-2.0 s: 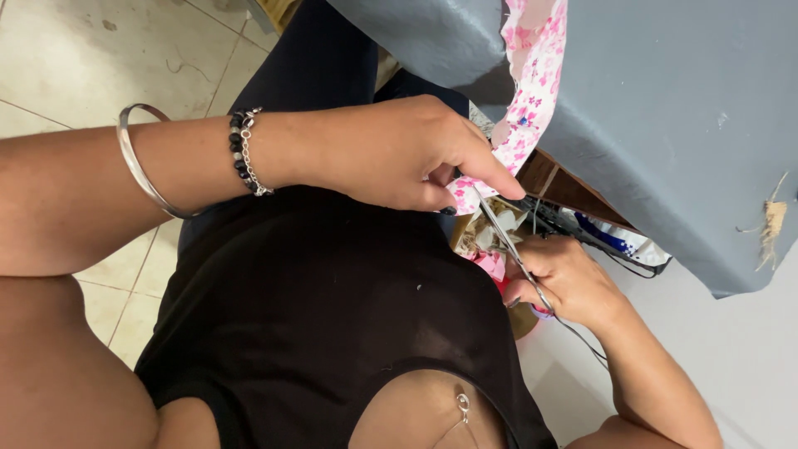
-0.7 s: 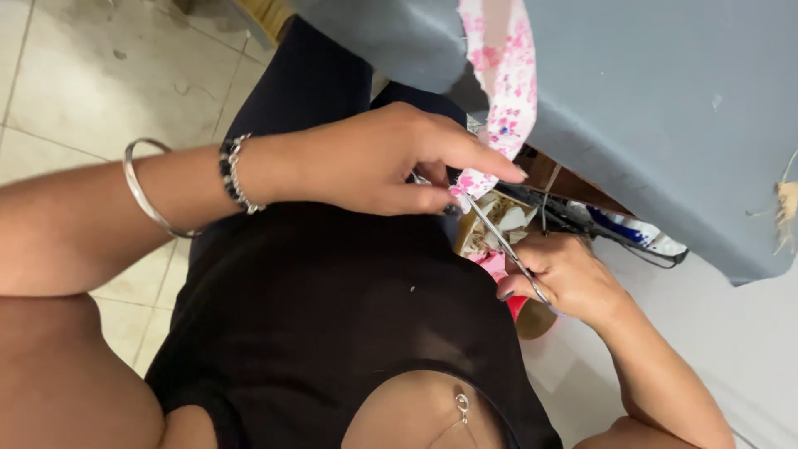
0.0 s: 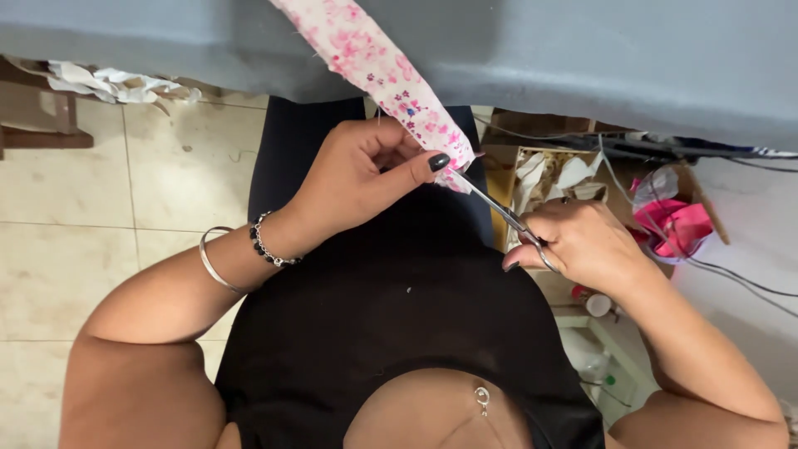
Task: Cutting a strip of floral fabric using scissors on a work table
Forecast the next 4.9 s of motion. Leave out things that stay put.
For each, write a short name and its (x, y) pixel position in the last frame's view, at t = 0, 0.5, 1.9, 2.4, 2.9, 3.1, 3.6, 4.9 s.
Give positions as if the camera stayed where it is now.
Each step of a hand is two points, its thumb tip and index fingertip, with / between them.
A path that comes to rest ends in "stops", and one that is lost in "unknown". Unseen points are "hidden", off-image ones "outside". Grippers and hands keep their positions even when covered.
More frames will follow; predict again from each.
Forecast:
pink floral fabric strip: (380, 77) (369, 66) (335, 32) (347, 50) (358, 62) (369, 65) (368, 65) (366, 79)
silver metal scissors: (509, 217) (494, 221) (487, 194) (495, 195) (494, 202) (494, 206) (486, 205) (485, 211)
left hand: (440, 163)/(431, 174) (448, 170)/(441, 171) (479, 135)/(470, 152) (465, 131)/(456, 160) (456, 144)/(440, 170) (443, 152)/(426, 175) (428, 162)/(406, 185) (404, 163)/(384, 189)
right hand: (507, 267)/(546, 247) (485, 264)/(507, 253) (460, 246)/(470, 237) (459, 247)/(470, 239) (464, 254)/(479, 243) (467, 259)/(481, 248) (464, 268)/(482, 253) (469, 265)/(486, 253)

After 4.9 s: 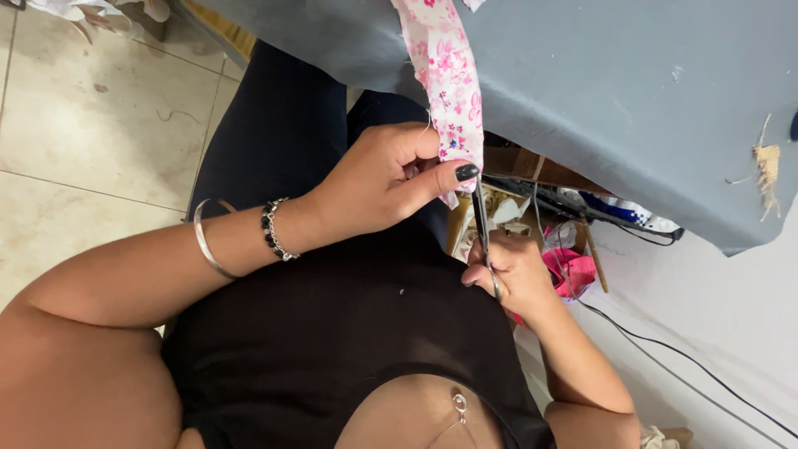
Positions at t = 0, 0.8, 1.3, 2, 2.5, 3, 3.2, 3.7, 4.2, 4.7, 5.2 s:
pink floral fabric strip: (451, 85) (442, 72) (435, 74) (426, 68) (423, 72) (424, 71) (426, 69) (434, 75) outside outside outside
silver metal scissors: (483, 229) (477, 225) (475, 225) (473, 220) (475, 220) (479, 220) (477, 220) (479, 230) (480, 209) (492, 198) (495, 201)
left hand: (469, 171)/(432, 191) (422, 188)/(400, 188) (411, 192)/(395, 187) (391, 192)/(388, 193) (385, 201)/(386, 203) (386, 201)/(388, 203) (395, 199)/(391, 193) (449, 167)/(437, 171) (502, 163)/(473, 165) (513, 161)/(482, 168) (544, 161)/(526, 172)
right hand: (464, 277)/(474, 268) (467, 283)/(481, 267) (470, 282)/(484, 270) (473, 281)/(493, 265) (477, 279)/(507, 258) (483, 275)/(510, 256) (479, 276)/(503, 258) (469, 282)/(488, 271) (454, 255)/(456, 247) (462, 241)/(450, 242) (464, 240)/(449, 240)

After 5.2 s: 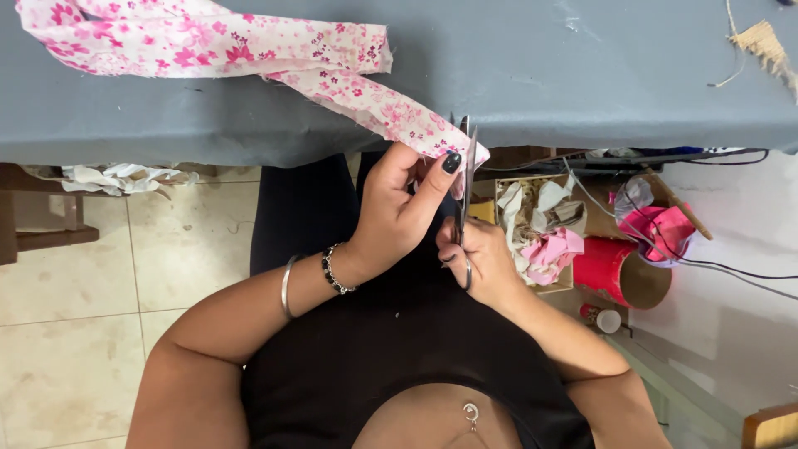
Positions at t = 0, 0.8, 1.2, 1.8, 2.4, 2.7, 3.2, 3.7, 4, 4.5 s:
pink floral fabric strip: (277, 52) (321, 76) (346, 96) (353, 101) (355, 104) (355, 105) (358, 108) (351, 112) (347, 117) (338, 120)
silver metal scissors: (464, 203) (472, 210) (476, 221) (473, 223) (457, 211) (460, 211) (458, 215) (450, 219) (440, 223) (445, 229)
left hand: (456, 161)/(453, 174) (437, 167)/(429, 183) (431, 175)/(421, 194) (418, 179)/(409, 194) (423, 184)/(403, 202) (420, 183)/(400, 204) (412, 182)/(394, 204) (398, 182)/(381, 204) (384, 188)/(368, 210) (366, 204)/(350, 223)
right hand: (442, 249)/(443, 252) (448, 259)/(456, 258) (457, 266)/(466, 266) (455, 280)/(469, 268) (445, 273)/(454, 258) (443, 265)/(455, 258) (442, 271)/(457, 260) (441, 279)/(459, 265) (435, 279)/(453, 266) (445, 278)/(464, 268)

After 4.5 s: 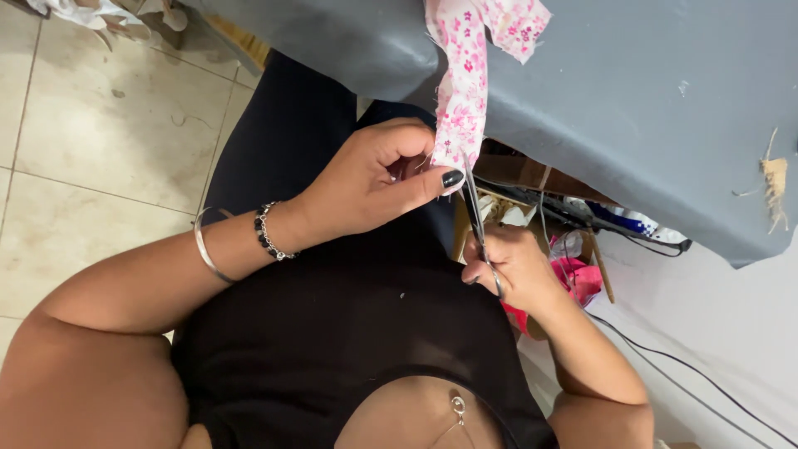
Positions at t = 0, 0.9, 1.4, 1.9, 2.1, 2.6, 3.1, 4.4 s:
pink floral fabric strip: (466, 72) (453, 74) (457, 62) (461, 59) (457, 66) (451, 65) (429, 74) (416, 54)
silver metal scissors: (476, 224) (484, 231) (491, 224) (495, 227) (491, 229) (486, 226) (491, 233) (478, 225)
left hand: (453, 175)/(417, 186) (410, 195)/(383, 195) (402, 186)/(388, 190) (404, 188)/(391, 197) (404, 195)/(394, 197) (403, 197)/(398, 193) (427, 191)/(411, 156) (450, 167)/(434, 174)
right hand: (465, 273)/(474, 268) (480, 282)/(495, 274) (490, 278)/(502, 269) (489, 278)/(511, 270) (487, 283)/(512, 274) (485, 279)/(509, 267) (481, 273)/(508, 257) (461, 273)/(467, 265)

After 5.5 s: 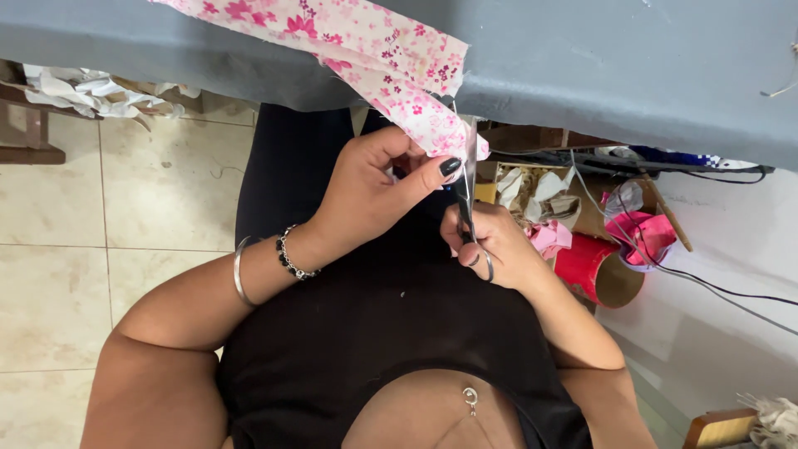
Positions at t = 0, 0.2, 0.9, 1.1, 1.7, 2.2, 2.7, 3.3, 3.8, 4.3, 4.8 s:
pink floral fabric strip: (368, 65) (370, 65) (366, 49) (366, 52) (372, 63) (365, 76) (364, 81) (363, 79) (365, 80) (367, 81) (342, 86)
silver metal scissors: (468, 202) (469, 200) (481, 190) (480, 192) (482, 201) (473, 203) (465, 202) (449, 192) (446, 191) (444, 194) (433, 200)
left hand: (442, 165)/(425, 174) (448, 164)/(427, 170) (462, 157)/(443, 167) (461, 158)/(440, 167) (440, 167)/(418, 180) (425, 156)/(410, 177) (419, 167)/(401, 187) (413, 174)/(394, 190) (408, 175)/(392, 190) (407, 179)/(388, 189) (370, 178)/(353, 205)
right hand: (468, 264)/(460, 253) (467, 260)/(459, 254) (462, 240)/(456, 251) (459, 241)/(457, 252) (459, 253)/(470, 249) (453, 266)/(468, 249) (450, 260)/(463, 246) (434, 256)/(443, 230) (429, 247)/(441, 228) (426, 250)/(438, 230) (417, 255)/(434, 237)

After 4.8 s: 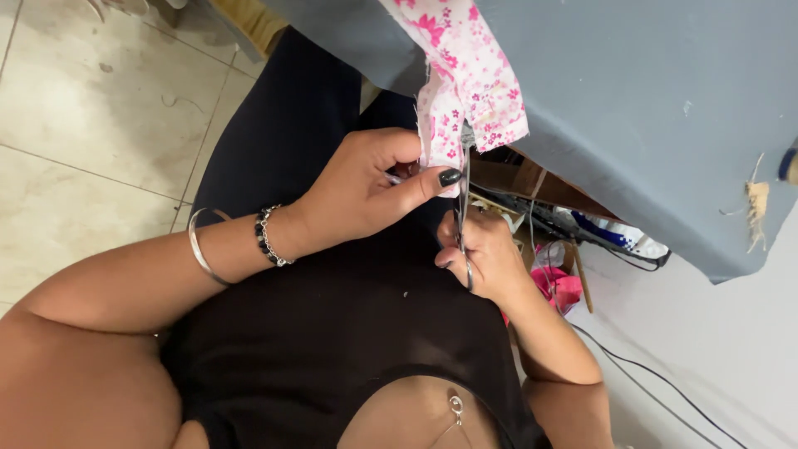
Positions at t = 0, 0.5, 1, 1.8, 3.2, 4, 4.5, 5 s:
pink floral fabric strip: (459, 77) (450, 77) (443, 77) (421, 74) (422, 81) (466, 102) (495, 115) (452, 70)
silver metal scissors: (463, 212) (454, 205) (451, 205) (447, 206) (461, 214) (545, 190) (600, 220) (533, 218)
left hand: (452, 176)/(415, 195) (422, 166)/(388, 184) (418, 165)/(381, 185) (381, 160)/(366, 171) (383, 168)/(385, 171) (471, 146)/(464, 160) (503, 163)/(493, 148) (522, 162)/(519, 167)
right hand: (438, 261)/(446, 247) (443, 275)/(440, 241) (431, 254)/(440, 242) (436, 262)/(456, 242) (458, 260)/(480, 249) (465, 202)/(474, 178) (522, 226)/(525, 221) (466, 225)/(466, 219)

